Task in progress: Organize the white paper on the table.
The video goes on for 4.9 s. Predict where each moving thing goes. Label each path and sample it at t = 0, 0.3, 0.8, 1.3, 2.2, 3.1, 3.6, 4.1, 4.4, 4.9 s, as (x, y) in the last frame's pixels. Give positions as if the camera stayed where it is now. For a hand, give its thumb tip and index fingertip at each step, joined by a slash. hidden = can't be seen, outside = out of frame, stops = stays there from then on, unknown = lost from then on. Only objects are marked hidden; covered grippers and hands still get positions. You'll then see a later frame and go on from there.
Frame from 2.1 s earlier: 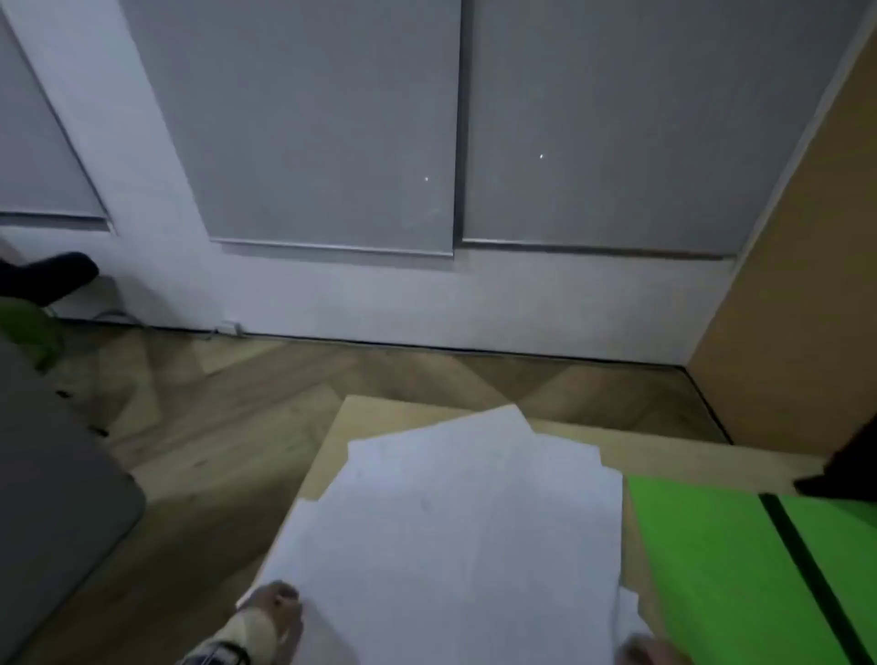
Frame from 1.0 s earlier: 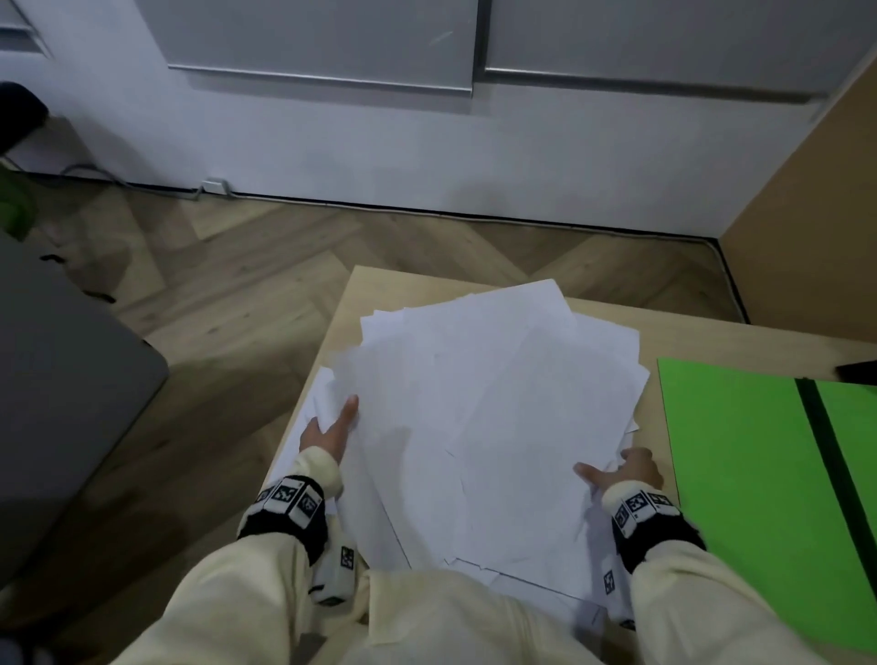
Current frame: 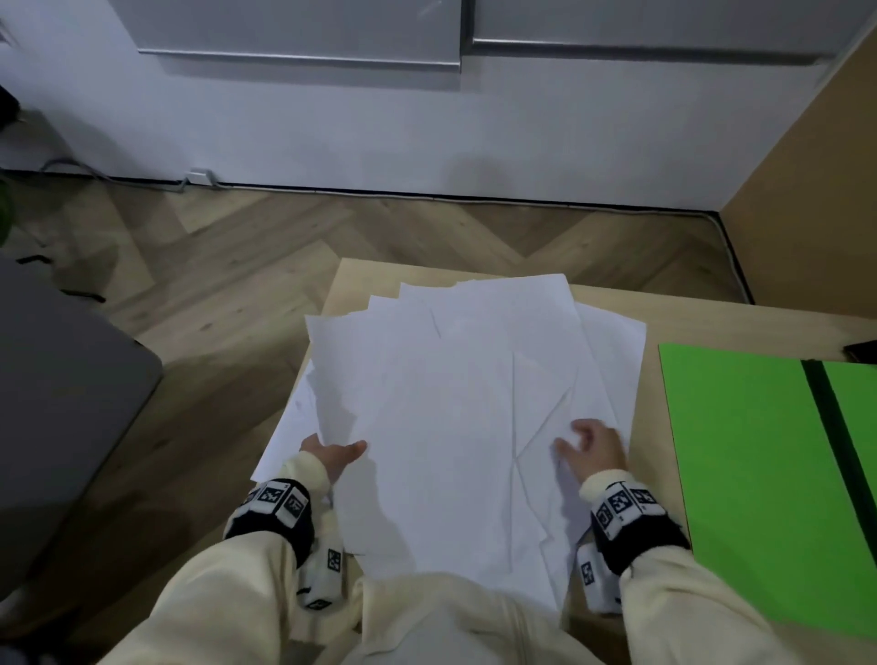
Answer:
left hand: (373, 441)/(345, 445) (383, 444)/(370, 451) (385, 451)/(363, 460) (361, 444)/(326, 430) (372, 432)/(332, 436) (395, 442)/(359, 436) (366, 446)/(341, 444) (364, 451)/(342, 445) (368, 451)/(346, 446) (360, 443)/(347, 439)
right hand: (558, 442)/(570, 432) (596, 428)/(634, 422) (577, 431)/(600, 437) (574, 454)/(589, 454) (556, 445)/(559, 443) (537, 417)/(536, 422) (606, 439)/(615, 435) (574, 449)/(585, 453) (569, 447)/(601, 438) (590, 429)/(604, 431)

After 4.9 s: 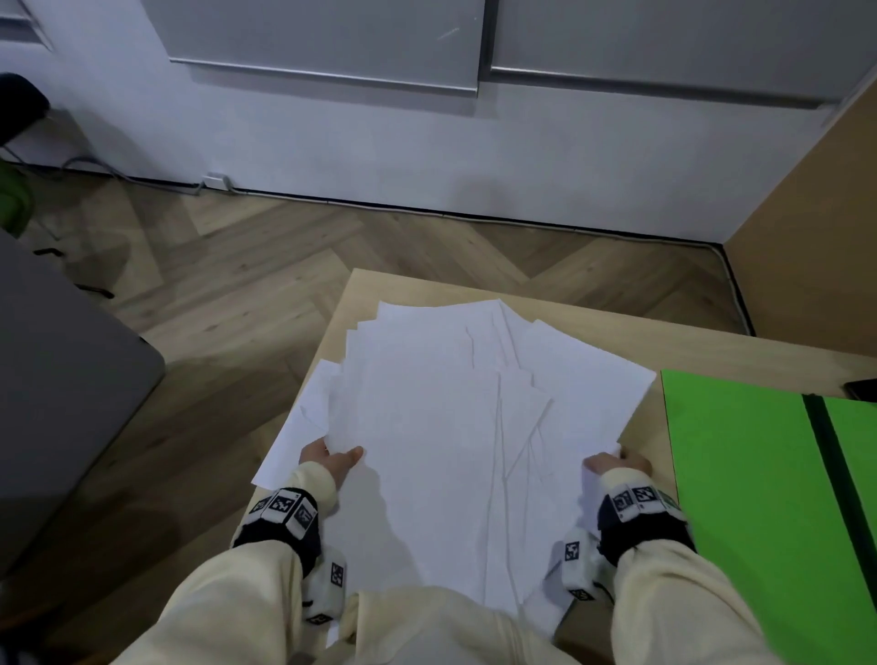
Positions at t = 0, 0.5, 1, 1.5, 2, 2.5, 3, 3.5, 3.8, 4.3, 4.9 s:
stack of white paper sheets: (452, 452) (475, 451) (487, 445) (480, 448) (489, 439) (488, 453) (497, 456) (496, 451) (485, 455) (476, 440) (477, 455)
left hand: (362, 452)/(349, 447) (396, 441)/(389, 435) (364, 435)/(337, 438) (321, 450)/(279, 444) (393, 427)/(354, 426) (372, 459)/(328, 448) (375, 437)/(355, 440) (377, 454)/(345, 450) (343, 422)/(334, 423) (365, 412)/(359, 423) (389, 428)/(373, 429)
right hand: (592, 451)/(605, 454) (579, 424)/(596, 437) (592, 459)/(620, 463) (596, 458)/(606, 461) (575, 450)/(591, 465) (588, 453)/(599, 458) (587, 472)/(611, 498) (585, 467)/(600, 464) (612, 462)/(648, 443) (560, 444)/(571, 438) (593, 483)/(625, 470)

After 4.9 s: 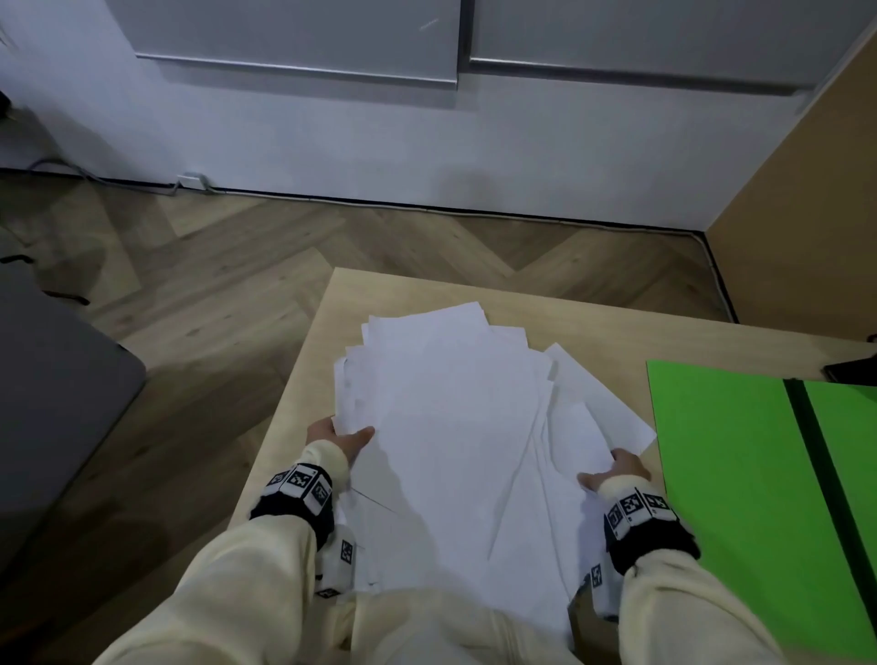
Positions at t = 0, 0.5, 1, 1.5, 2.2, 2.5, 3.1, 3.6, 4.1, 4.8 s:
stack of white paper sheets: (466, 452) (457, 457) (463, 454) (455, 450) (470, 448) (484, 429) (471, 444) (462, 459) (451, 460) (445, 450)
left hand: (376, 430)/(360, 431) (348, 447)/(336, 444) (358, 445)/(349, 436) (353, 424)/(340, 422) (391, 426)/(361, 427) (360, 433)/(332, 406) (386, 432)/(363, 438) (391, 441)/(370, 441) (357, 455)/(345, 457) (372, 468)/(354, 431)
right hand: (582, 476)/(613, 462) (584, 466)/(650, 459) (573, 446)/(591, 456) (560, 439)/(572, 438) (576, 437)/(609, 444) (626, 402)/(648, 407) (531, 406)/(557, 402) (557, 491)/(580, 482) (580, 467)/(570, 468) (550, 450)/(543, 471)

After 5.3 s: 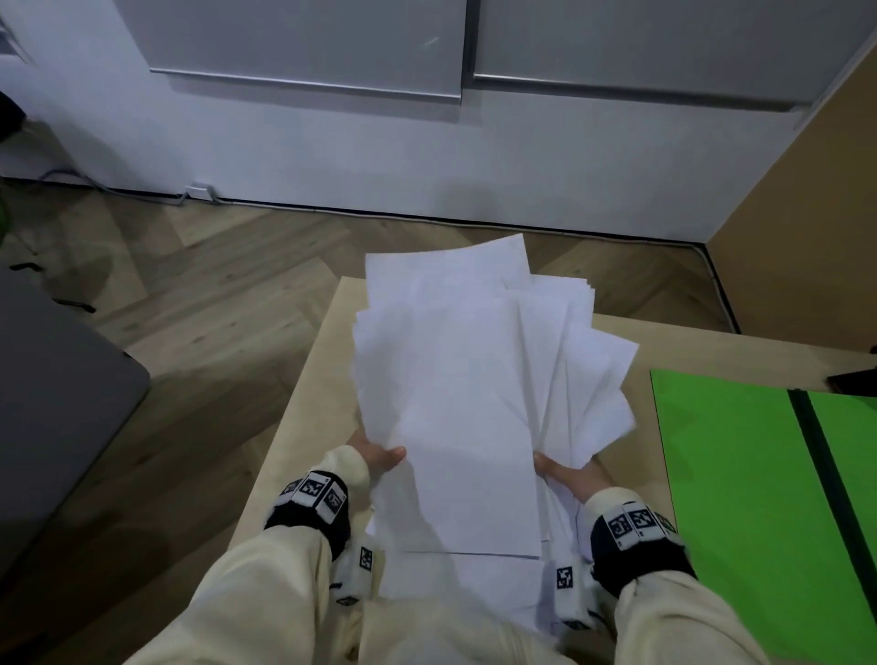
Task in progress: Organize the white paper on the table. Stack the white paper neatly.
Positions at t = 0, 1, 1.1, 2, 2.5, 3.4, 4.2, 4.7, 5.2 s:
stack of white paper sheets: (473, 425) (470, 449) (471, 449) (469, 463) (502, 431) (577, 300) (562, 320) (570, 322) (547, 343)
left hand: (404, 452)/(379, 436) (393, 410)/(377, 408) (388, 400)/(378, 398) (405, 451)/(374, 439) (445, 418)/(418, 392) (455, 347)/(435, 301) (473, 331)/(459, 300) (494, 353)/(477, 315) (482, 357)/(474, 306)
right hand: (523, 454)/(560, 451) (505, 441)/(536, 428) (505, 449)/(538, 433) (522, 471)/(565, 458) (555, 439)/(599, 432) (599, 387)/(605, 383) (595, 369)/(628, 349) (604, 370)/(627, 354) (584, 383)/(602, 336)

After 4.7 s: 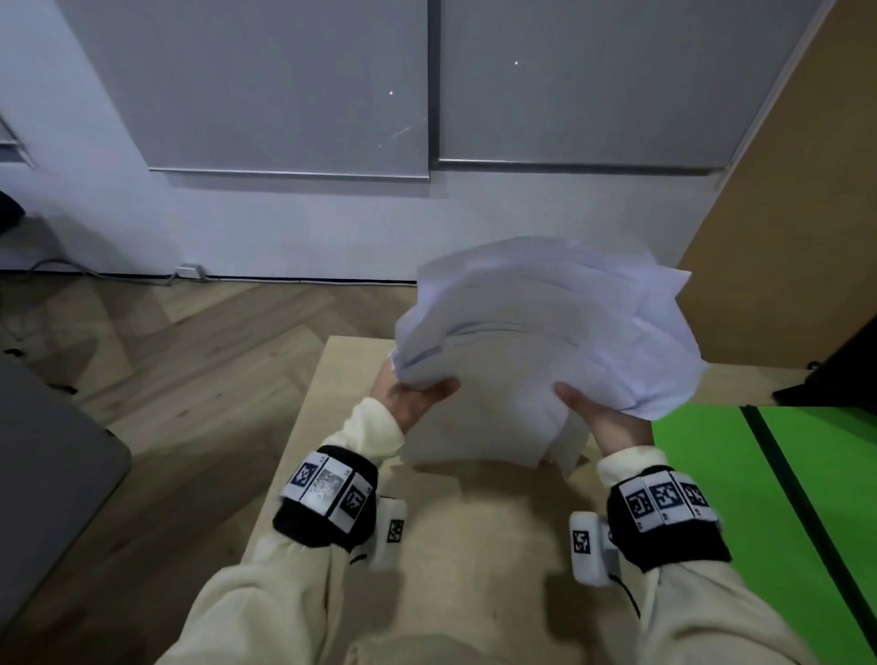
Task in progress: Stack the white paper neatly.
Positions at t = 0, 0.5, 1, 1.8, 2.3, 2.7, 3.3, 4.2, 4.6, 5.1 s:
stack of white paper sheets: (528, 350) (511, 369) (521, 380) (493, 438) (447, 495) (449, 498) (450, 515) (450, 516) (445, 511) (439, 502)
left hand: (465, 379)/(450, 349) (457, 386)/(447, 344) (470, 412)/(445, 368) (421, 369)/(407, 339) (357, 496)/(332, 491) (332, 477)/(317, 489) (355, 498)/(316, 502) (344, 503)/(311, 500) (348, 514)/(329, 512) (333, 508)/(329, 489)
right hand: (561, 389)/(580, 375) (544, 400)/(554, 359) (547, 392)/(566, 379) (520, 382)/(520, 356) (561, 465)/(569, 437) (553, 509)/(567, 495) (567, 474)/(573, 469) (592, 461)/(590, 462) (578, 504)/(571, 503) (540, 480)/(553, 477)

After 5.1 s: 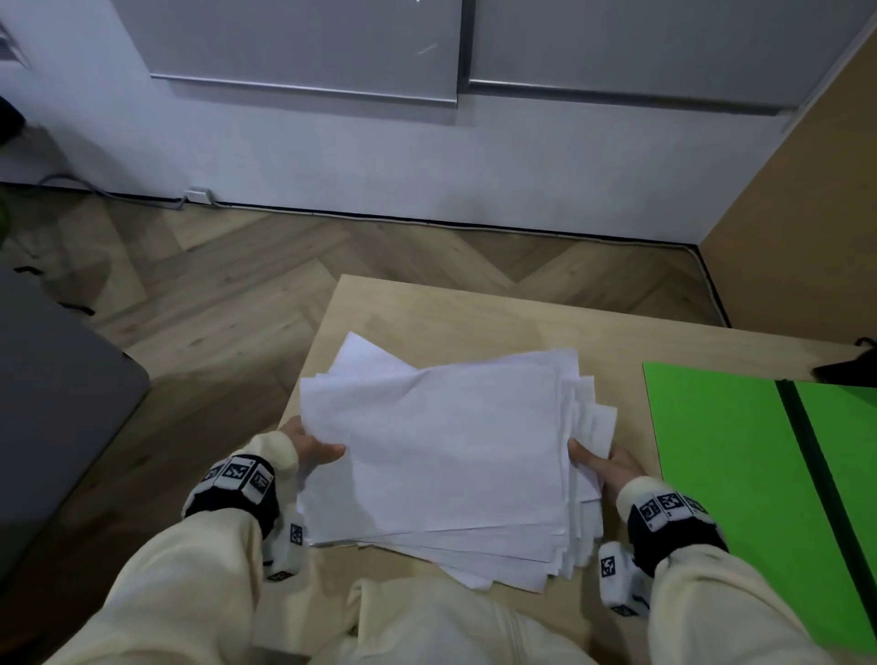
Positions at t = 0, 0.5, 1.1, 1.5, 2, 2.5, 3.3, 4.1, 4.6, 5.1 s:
stack of white paper sheets: (449, 455) (467, 459) (493, 420) (504, 391) (510, 379) (509, 384) (492, 371) (488, 364) (527, 344) (528, 383)
left hand: (341, 452)/(338, 433) (365, 433)/(347, 422) (363, 389)/(365, 383) (396, 388)/(394, 377) (409, 375)/(400, 353) (399, 373)/(393, 356) (372, 329)/(362, 343) (371, 300)/(365, 318) (386, 315)/(384, 313) (402, 310)/(377, 320)
right hand: (557, 444)/(568, 439) (546, 464)/(568, 451) (585, 425)/(591, 415) (585, 412)/(608, 398) (633, 358)/(639, 354) (644, 355)/(647, 350) (568, 453)/(591, 409) (563, 420)/(596, 380) (637, 382)/(657, 385) (596, 431)/(613, 413)

